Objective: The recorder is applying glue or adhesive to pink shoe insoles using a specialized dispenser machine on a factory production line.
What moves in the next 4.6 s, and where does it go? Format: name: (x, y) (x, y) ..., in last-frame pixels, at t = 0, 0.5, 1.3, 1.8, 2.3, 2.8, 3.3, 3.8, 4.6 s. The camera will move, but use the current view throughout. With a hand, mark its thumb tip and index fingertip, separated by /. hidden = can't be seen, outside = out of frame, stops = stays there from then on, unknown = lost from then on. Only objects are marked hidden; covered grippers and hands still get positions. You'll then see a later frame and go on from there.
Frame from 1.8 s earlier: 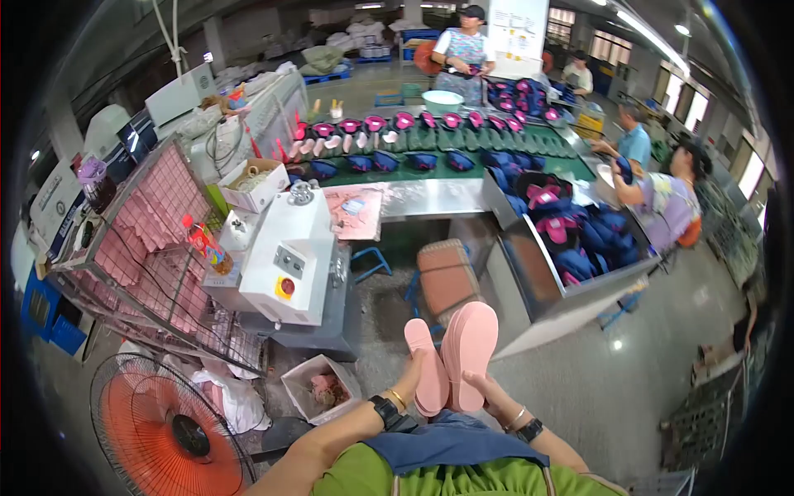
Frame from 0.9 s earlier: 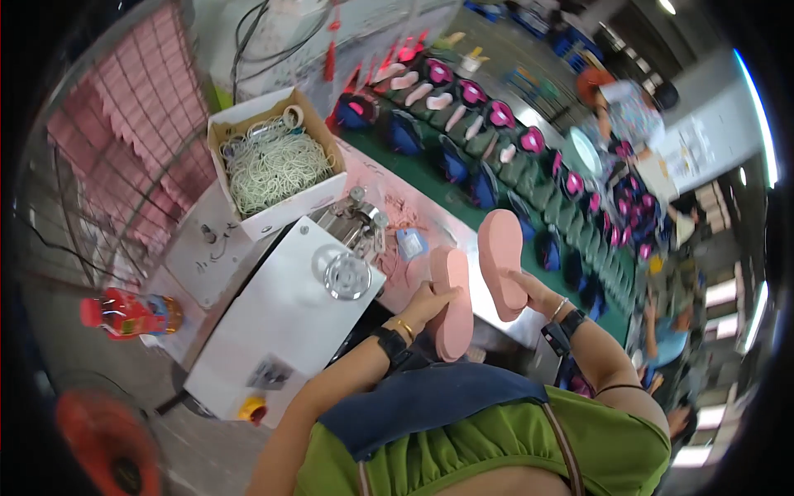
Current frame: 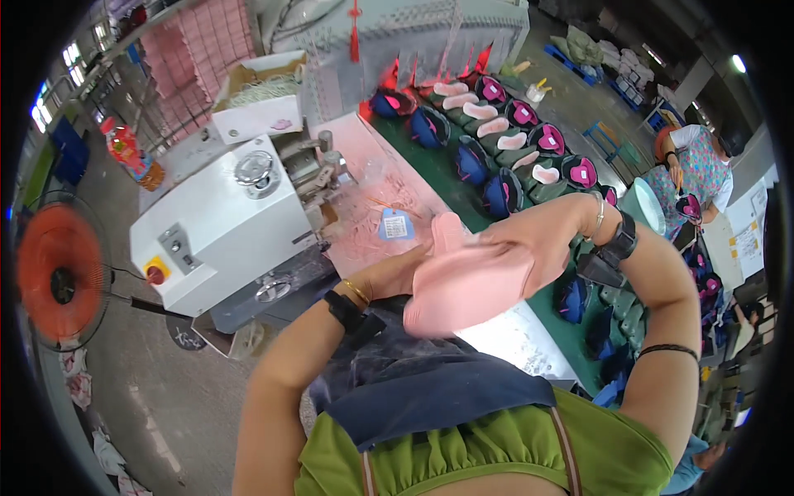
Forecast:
small stack of pink insoles: (449, 232) (447, 237) (444, 248) (444, 248) (444, 248) (444, 248) (444, 248) (444, 248) hidden
thick stack of pink insoles: (469, 288) (422, 295) (380, 290) (394, 315) (366, 324) (377, 327) (373, 328) (358, 294) (346, 326)
stack of pink insoles: hidden hidden hidden (447, 261) (463, 262) (475, 271) stops
pink insole: hidden hidden hidden hidden hidden hidden hidden (378, 279) (385, 190)
left hand: (429, 253)/(451, 255) (416, 288)/(437, 264) (376, 287)/(380, 274) (403, 327)/(405, 302) (361, 323)/(370, 315) (366, 331)/(382, 316) (366, 329)/(387, 316) (364, 285)/(365, 273) (341, 319)/(351, 312)
right hand: (525, 288)/(476, 248) (476, 293)/(407, 255) (407, 294)/(398, 276) (451, 252)/(449, 238) (464, 251)/(486, 240) (360, 275)/(349, 262) (358, 267)/(347, 263) (394, 280)/(392, 261) (388, 203)/(398, 191)

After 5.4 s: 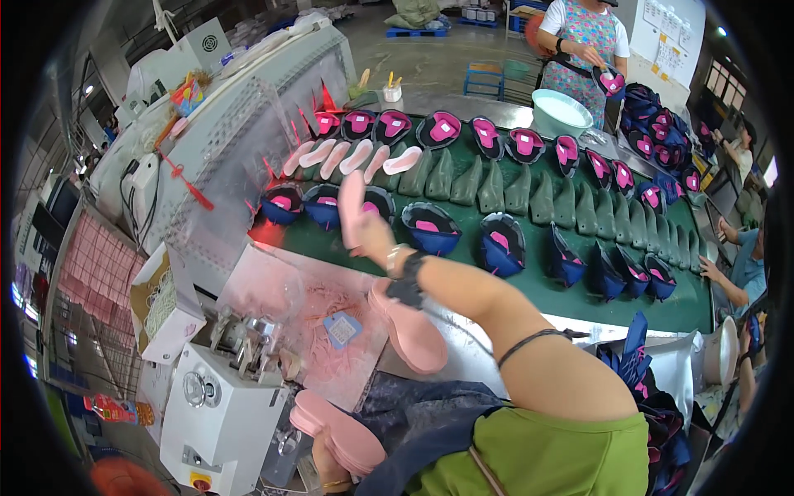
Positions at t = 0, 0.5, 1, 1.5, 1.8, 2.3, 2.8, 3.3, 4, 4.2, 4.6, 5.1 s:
thick stack of pink insoles: (337, 432) (344, 425) (344, 414) (323, 440) (295, 443) (312, 450) (360, 423) (347, 411) (365, 451) (374, 451) (372, 452) (370, 445)
pink insole: (352, 211) (449, 167) (437, 167) stops
pink insole: hidden hidden hidden (305, 333) (280, 307) (262, 290) (421, 171) (387, 155) stops
pink insole: hidden hidden hidden hidden hidden hidden hidden hidden (308, 347) (278, 320) (284, 325) (389, 197)
left hand: (325, 429)/(337, 421) (332, 421)/(343, 413) (340, 404)/(338, 390) (315, 437)/(318, 424) (282, 442)/(283, 420) (300, 457)/(306, 434) (346, 422)/(357, 411) (342, 409)/(343, 398) (358, 452)/(361, 440) (372, 453)/(374, 435) (368, 453)/(372, 440) unknown
right hand: (353, 242)/(358, 235) (433, 186)/(439, 175) (349, 388)/(349, 384) (289, 324)/(290, 312) (300, 307)/(302, 292) (281, 326)/(283, 320) (410, 196)/(417, 189) (336, 359)/(333, 353) (294, 328)/(297, 307) (315, 321)/(312, 299) (298, 325)/(305, 314) (374, 211)/(386, 211)

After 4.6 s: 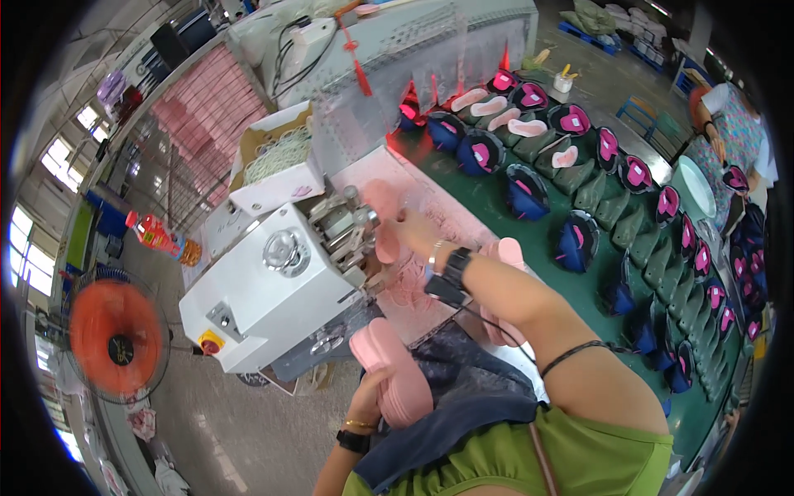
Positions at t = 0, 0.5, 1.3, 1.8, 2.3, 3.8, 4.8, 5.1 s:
thick stack of pink insoles: (392, 372) (394, 365) (398, 353) (403, 337) (395, 361) (391, 365) (394, 381) (396, 383)
pink insole: (383, 218) (523, 158) (592, 169) (580, 163) stops
pink insole: hidden hidden hidden hidden (420, 291) (603, 194) (598, 172) (598, 172)
pink insole: hidden hidden hidden hidden hidden hidden (421, 284) (399, 217)
right hand: (389, 227)/(398, 222) (500, 164)/(509, 170) (576, 184)/(584, 180) (430, 317)/(430, 308) (422, 275)/(420, 260) (585, 208)/(589, 208) (412, 263)/(415, 252) (427, 247)/(431, 234)

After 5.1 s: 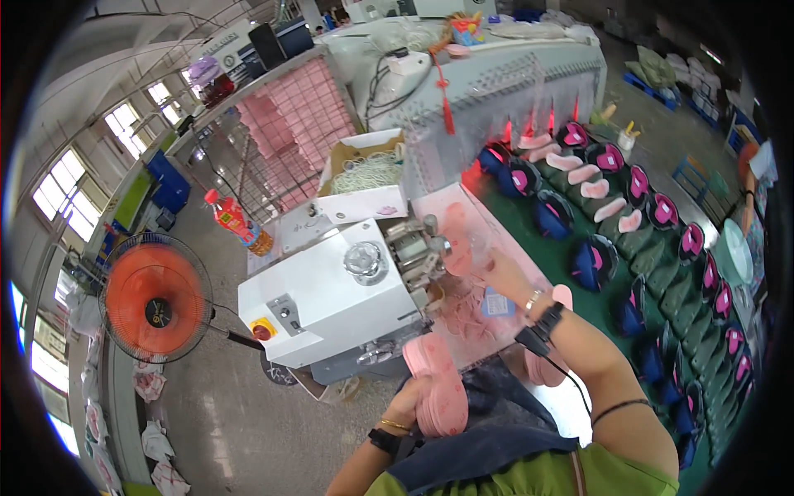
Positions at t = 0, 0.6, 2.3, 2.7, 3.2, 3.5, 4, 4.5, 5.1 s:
thick stack of pink insoles: (435, 384) (411, 386) (433, 401) (428, 402) (423, 388) (436, 385) (441, 376) (434, 398) (421, 397)
pink insole: (460, 239) (484, 217) (638, 231) stops
pink insole: hidden hidden (461, 256) (461, 260) (598, 231) (659, 260) (652, 242) stops
pink insole: hidden hidden hidden hidden hidden hidden hidden (469, 292) (461, 272)
left hand: (433, 380)/(442, 373) (403, 380)/(413, 374) (429, 399)/(437, 392) (425, 397)/(435, 390) (416, 381)/(427, 373) (426, 373)/(441, 366) (439, 364)/(446, 360) (426, 391)/(437, 385) (412, 390)/(423, 384)
right hand: (479, 269)/(483, 259) (462, 236)/(464, 238) (476, 273)/(483, 266) (463, 267)/(474, 267) (586, 244)/(584, 249) (642, 271)/(644, 268) (466, 358)/(464, 351) (471, 277)/(480, 260) (476, 272)/(486, 267)

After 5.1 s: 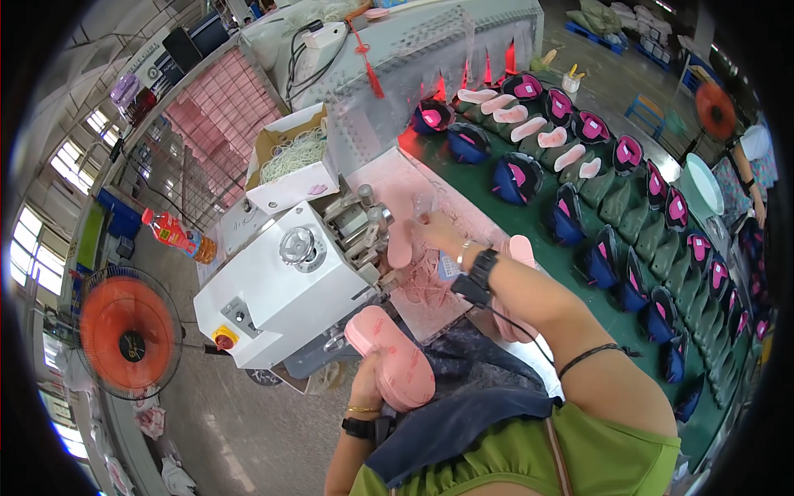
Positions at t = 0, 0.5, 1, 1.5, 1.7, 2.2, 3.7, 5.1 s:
thick stack of pink insoles: (391, 357) (392, 354) (404, 350) (407, 352) (404, 368) (401, 368) (408, 347) (412, 383)
pink insole: (398, 226) (541, 161) (608, 174) stops
pink insole: hidden hidden hidden (442, 296) (421, 262) (423, 243) (622, 182) (622, 182)
left hand: (380, 352)/(389, 344) (382, 348)/(392, 340) (392, 340)/(405, 330) (406, 339)/(419, 335) (398, 359)/(413, 349) (393, 361)/(407, 348) (417, 348)/(413, 331) (399, 380)/(413, 373)
right hand: (414, 223)/(424, 217) (528, 177)/(526, 182) (570, 185)/(574, 176) (440, 280)/(439, 281) (418, 244)/(422, 242) (441, 223)/(452, 214) (428, 334)/(431, 327) (454, 195)/(456, 192)

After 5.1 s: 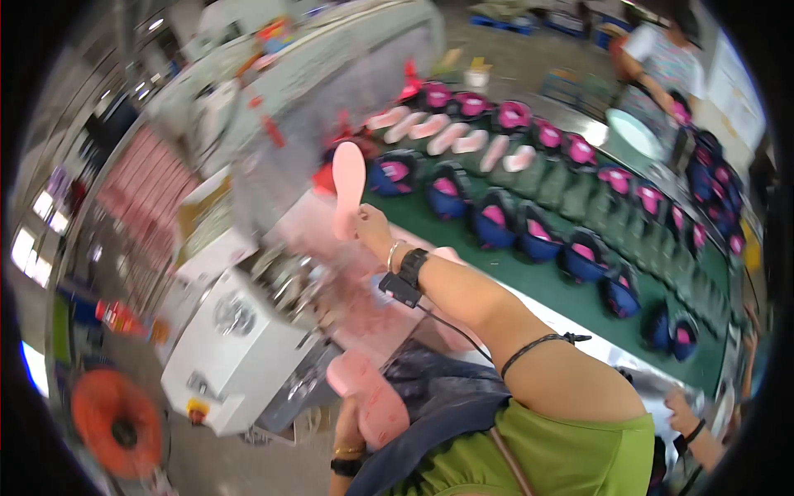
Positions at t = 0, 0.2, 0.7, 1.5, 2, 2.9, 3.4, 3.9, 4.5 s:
thick stack of pink insoles: (368, 397) (371, 392) (365, 375) (359, 399) (359, 402) (371, 386) (361, 379) (361, 401) (356, 406)
pink insole: (347, 188) (497, 171) (530, 171) stops
pink insole: hidden hidden hidden (325, 272) (322, 266) (558, 179) (550, 179) stops
pink insole: hidden hidden hidden hidden hidden hidden (369, 350) (338, 271) (322, 254)
left hand: (355, 397)/(367, 388) (360, 389)/(374, 379) (355, 372)/(366, 365) (338, 388)/(363, 380) (336, 390)/(351, 384) (355, 376)/(367, 369) (350, 364)/(366, 357) (347, 392)/(367, 382) (340, 397)/(356, 391)
right hand: (353, 219)/(356, 215) (493, 188)/(497, 186) (446, 210)/(443, 200) (345, 276)/(351, 268) (336, 271)/(350, 265) (548, 194)/(550, 186) (372, 354)/(369, 343) (345, 272)/(349, 255) (332, 265)/(345, 263)

